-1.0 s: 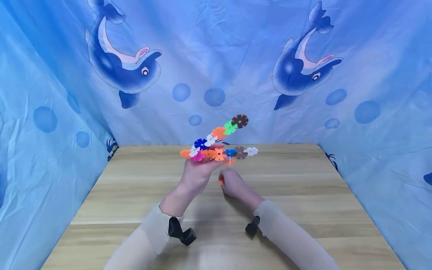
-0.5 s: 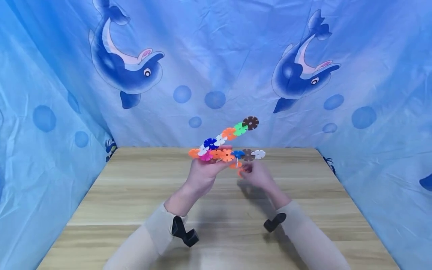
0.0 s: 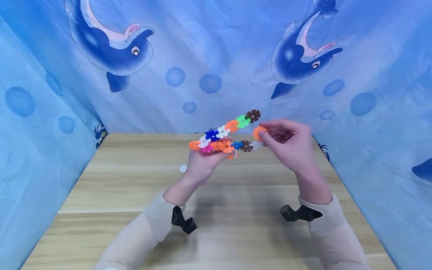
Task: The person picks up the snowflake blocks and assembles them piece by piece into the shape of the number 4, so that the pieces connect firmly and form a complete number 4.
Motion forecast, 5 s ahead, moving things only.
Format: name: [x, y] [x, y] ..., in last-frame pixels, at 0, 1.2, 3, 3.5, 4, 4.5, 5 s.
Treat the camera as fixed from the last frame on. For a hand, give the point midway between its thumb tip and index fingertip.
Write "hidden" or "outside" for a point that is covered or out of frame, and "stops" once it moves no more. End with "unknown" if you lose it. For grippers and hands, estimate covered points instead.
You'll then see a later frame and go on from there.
orange snowflake block: [259, 133] [243, 143] [240, 144] stops
white snowflake block: [183, 169] [183, 169] hidden hidden [222, 173] [253, 162] [261, 137]
right hand: [258, 129] [239, 147] unknown

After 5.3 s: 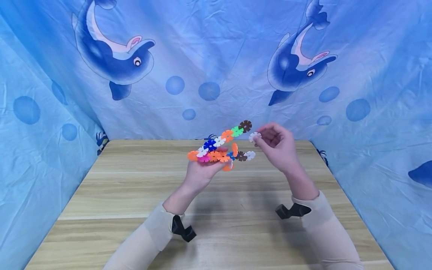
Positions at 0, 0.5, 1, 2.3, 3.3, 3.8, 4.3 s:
multicolored snowflake block assembly: [220, 151] [223, 153] [223, 154] [223, 149] [221, 164] [220, 172] hidden
orange snowflake block: [235, 150] [238, 152] [237, 154] [234, 145] [234, 163] [230, 171] hidden
white snowflake block: [255, 138] [244, 142] [238, 145] [233, 136] [233, 157] [230, 165] hidden
left hand: [225, 153] [227, 155] [226, 156] [207, 152] [206, 169] [206, 177] unknown
right hand: [252, 136] [243, 141] [239, 145] [243, 155] [238, 173] [234, 178] unknown

